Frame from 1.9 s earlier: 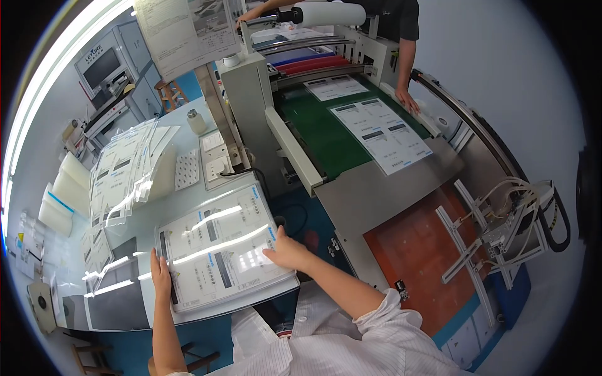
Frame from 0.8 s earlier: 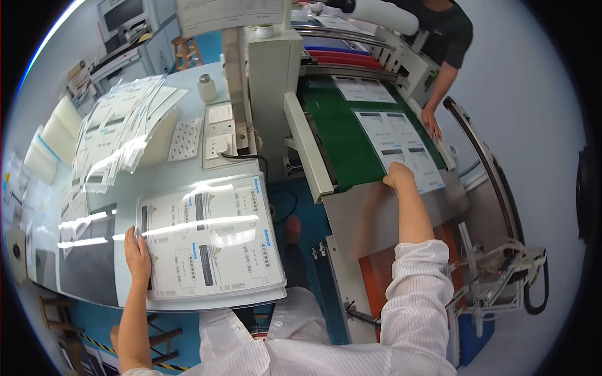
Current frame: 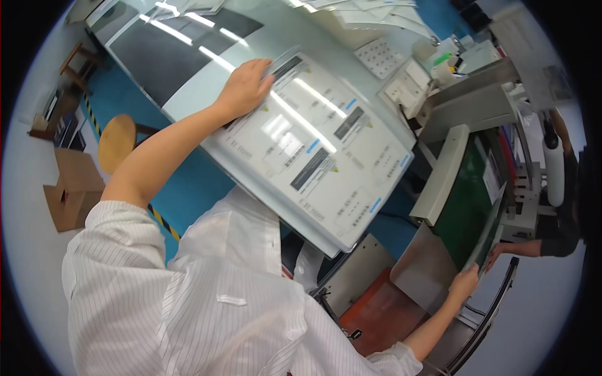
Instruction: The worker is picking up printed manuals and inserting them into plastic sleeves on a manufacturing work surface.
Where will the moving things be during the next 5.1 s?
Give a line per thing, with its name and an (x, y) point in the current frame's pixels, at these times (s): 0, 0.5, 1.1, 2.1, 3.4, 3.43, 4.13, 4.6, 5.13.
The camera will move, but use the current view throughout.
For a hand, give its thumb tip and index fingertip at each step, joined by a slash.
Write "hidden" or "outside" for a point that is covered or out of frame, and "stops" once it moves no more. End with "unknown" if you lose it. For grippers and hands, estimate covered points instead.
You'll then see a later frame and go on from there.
laminated printed label sheet: (489, 230) (307, 144) (313, 163) (320, 151) (314, 147) (314, 145) (321, 149) (324, 145) (311, 140)
left hand: (270, 77)/(268, 61) (251, 63)/(273, 97) (244, 99)/(247, 99) (246, 92)/(248, 87) (248, 94)/(251, 80) (249, 94)/(251, 79) (328, 93)/(325, 77) (304, 105)/(302, 87) (215, 112)/(222, 104)
right hand: (470, 271)/(474, 264) (346, 247)/(340, 229) (355, 252)/(367, 246) (353, 243)/(366, 236) (360, 230)/(379, 225) (359, 228)/(378, 222) (353, 227)/(378, 221) (321, 230)/(371, 219) (315, 230)/(365, 216)

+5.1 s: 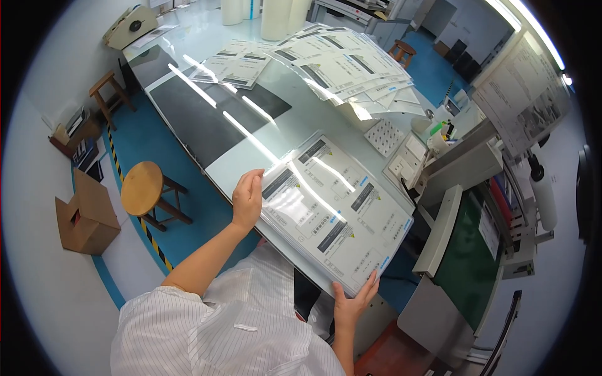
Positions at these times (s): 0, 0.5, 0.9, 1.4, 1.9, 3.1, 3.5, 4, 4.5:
left hand: (258, 178)/(262, 172) (259, 173)/(263, 164) (275, 155)/(276, 146) (273, 158)/(275, 150) (274, 158)/(275, 152) (274, 158)/(277, 152) (272, 157)/(275, 151) (270, 154)/(272, 148) (267, 153)/(270, 148)

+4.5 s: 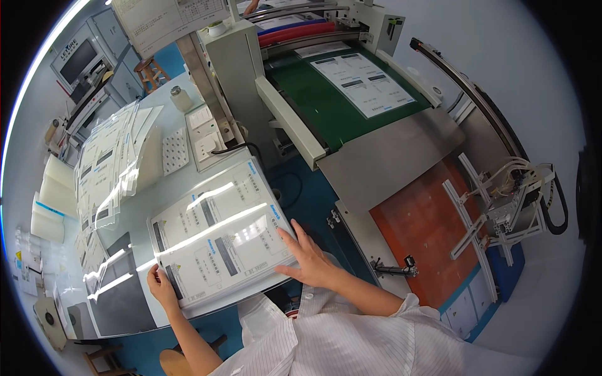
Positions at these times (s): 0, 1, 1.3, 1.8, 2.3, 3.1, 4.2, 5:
laminated printed label sheet: (361, 83) (380, 102) (386, 102) (378, 117) (235, 188) (215, 245) (222, 234) (225, 235)
laminated printed label sheet: (322, 49) (322, 49) (322, 49) (322, 49) (322, 49) (322, 49) (322, 49) (380, 99)
left hand: (159, 270)/(157, 265) (160, 270)/(158, 264) (161, 270)/(160, 265) (164, 267)/(161, 263) (154, 268)/(195, 263) (169, 273)/(166, 265) (167, 272)/(161, 265) (165, 276)/(159, 267)
right hand: (280, 268)/(284, 226) (413, 128)/(407, 135) (414, 134)/(410, 143) (409, 123)/(403, 108) (383, 191)/(363, 155) (299, 234)/(302, 228) (304, 241)/(308, 226) (410, 132)/(406, 139)

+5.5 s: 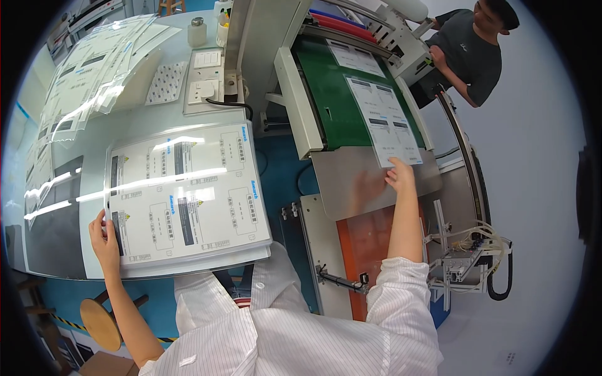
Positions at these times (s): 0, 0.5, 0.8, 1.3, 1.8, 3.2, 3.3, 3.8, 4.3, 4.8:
laminated printed label sheet: (385, 120) (387, 119) (387, 117) (388, 112) (228, 147) (169, 207) (166, 200) (177, 206) (178, 203) (182, 192)
left hand: (107, 222)/(104, 210) (108, 220)/(104, 209) (108, 220)/(105, 210) (111, 220)/(107, 209) (106, 221)/(100, 209) (114, 211)/(120, 203) (110, 207)/(115, 199) (117, 194)/(108, 184) (119, 192)/(108, 183) (113, 198)/(107, 190)
right hand: (391, 156)/(394, 158) (376, 149)/(386, 147) (377, 148)/(380, 146) (399, 146)/(398, 143) (330, 201)/(320, 188) (285, 230)/(287, 200) (286, 225)/(284, 201) (279, 232)/(281, 219) (274, 233)/(279, 218) (264, 225)/(281, 205)

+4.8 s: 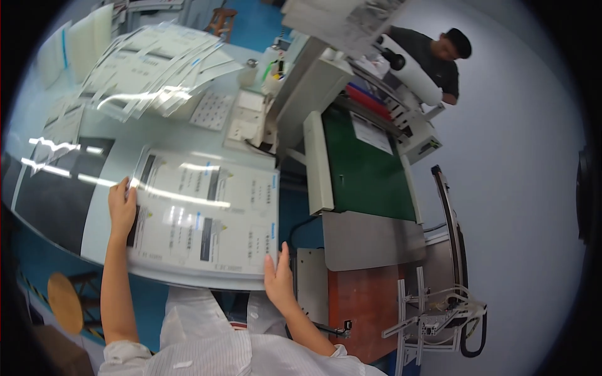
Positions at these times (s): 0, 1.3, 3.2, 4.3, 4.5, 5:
right hand: (268, 257)/(284, 244) (250, 252)/(276, 236) (257, 252)/(275, 234) (262, 251)/(280, 234) (257, 252)/(277, 234) (254, 251)/(275, 233)

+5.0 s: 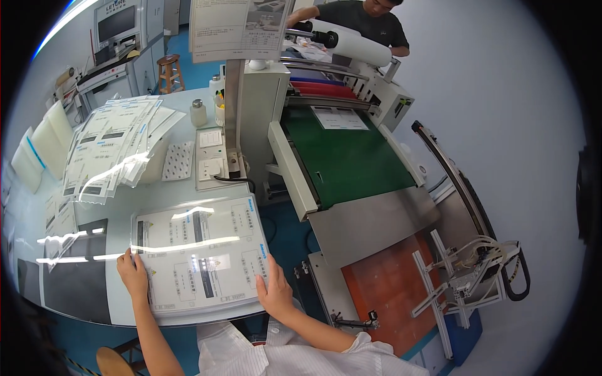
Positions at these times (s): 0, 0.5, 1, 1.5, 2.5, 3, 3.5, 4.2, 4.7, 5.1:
right hand: (258, 278)/(272, 255) (258, 279)/(272, 256) (261, 279)/(273, 256) (263, 277)/(272, 254) stops

